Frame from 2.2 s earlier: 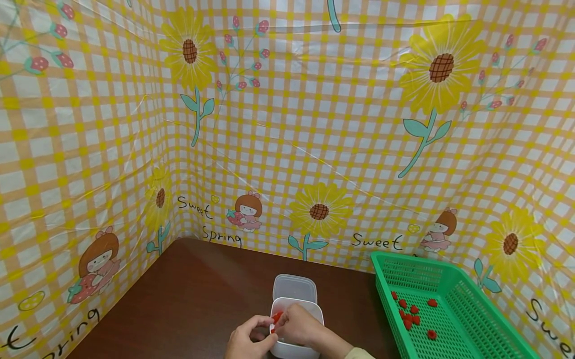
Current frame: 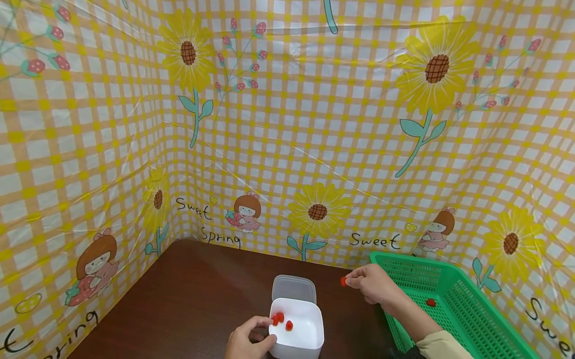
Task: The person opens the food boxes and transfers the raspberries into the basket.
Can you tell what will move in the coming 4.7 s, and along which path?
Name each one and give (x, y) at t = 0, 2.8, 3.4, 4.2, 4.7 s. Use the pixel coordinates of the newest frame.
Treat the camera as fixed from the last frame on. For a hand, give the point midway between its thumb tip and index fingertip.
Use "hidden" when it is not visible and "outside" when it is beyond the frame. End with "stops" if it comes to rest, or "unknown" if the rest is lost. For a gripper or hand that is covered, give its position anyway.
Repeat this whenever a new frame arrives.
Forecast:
red raspberry: (344, 281) (429, 327) stops

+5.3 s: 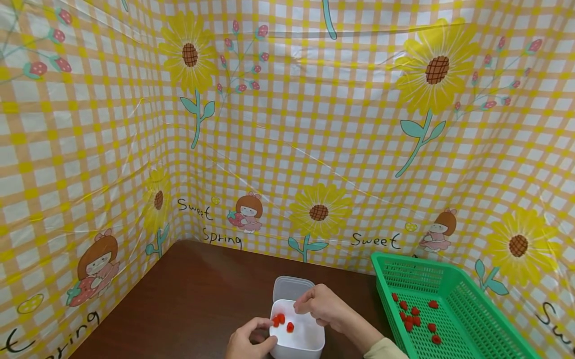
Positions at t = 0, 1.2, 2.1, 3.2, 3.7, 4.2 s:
red raspberry: (276, 321) (276, 321) (274, 327) (274, 328) (277, 323) (285, 311)
right hand: (309, 307) (293, 320) (293, 326) (293, 326) (293, 323) (301, 310)

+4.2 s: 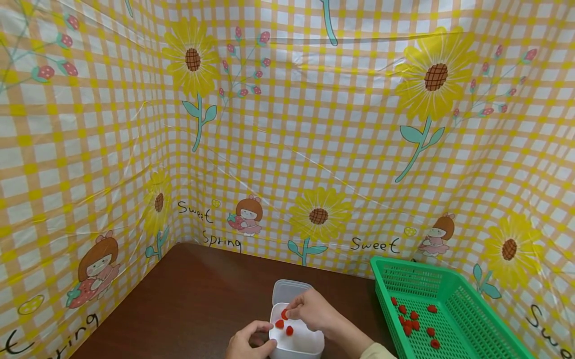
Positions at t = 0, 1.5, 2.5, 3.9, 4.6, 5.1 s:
red raspberry: (285, 314) (359, 279) (399, 287) (416, 347) stops
right hand: (301, 313) (373, 276) (415, 287) (441, 308) (402, 283) (370, 282)

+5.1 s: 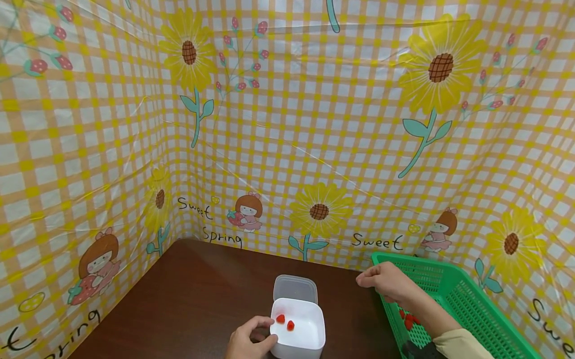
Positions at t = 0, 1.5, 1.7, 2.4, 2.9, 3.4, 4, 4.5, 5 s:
right hand: (371, 279) (309, 309) (305, 312) (298, 319) (297, 325) (295, 326) (295, 328) (296, 328) (295, 320)

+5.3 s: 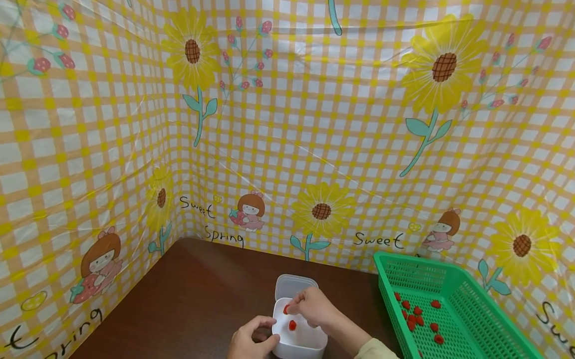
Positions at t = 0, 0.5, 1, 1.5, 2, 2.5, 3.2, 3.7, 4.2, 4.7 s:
red raspberry: (287, 309) (304, 296) (327, 282) (354, 274) (375, 272) (397, 280) (425, 299) (426, 310) (427, 321) (427, 321)
right hand: (303, 310) (319, 296) (342, 281) (368, 274) (389, 271) (415, 283) (445, 297) unknown

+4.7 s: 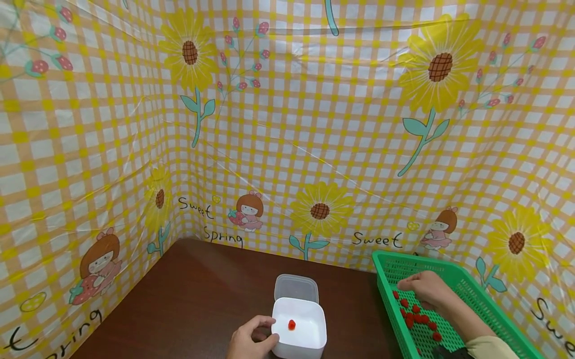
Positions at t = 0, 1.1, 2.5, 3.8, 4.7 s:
red raspberry: (292, 324) (292, 324) (292, 324) (284, 325) (314, 295)
right hand: (411, 284) (333, 297) (305, 317) (301, 325) (328, 294)

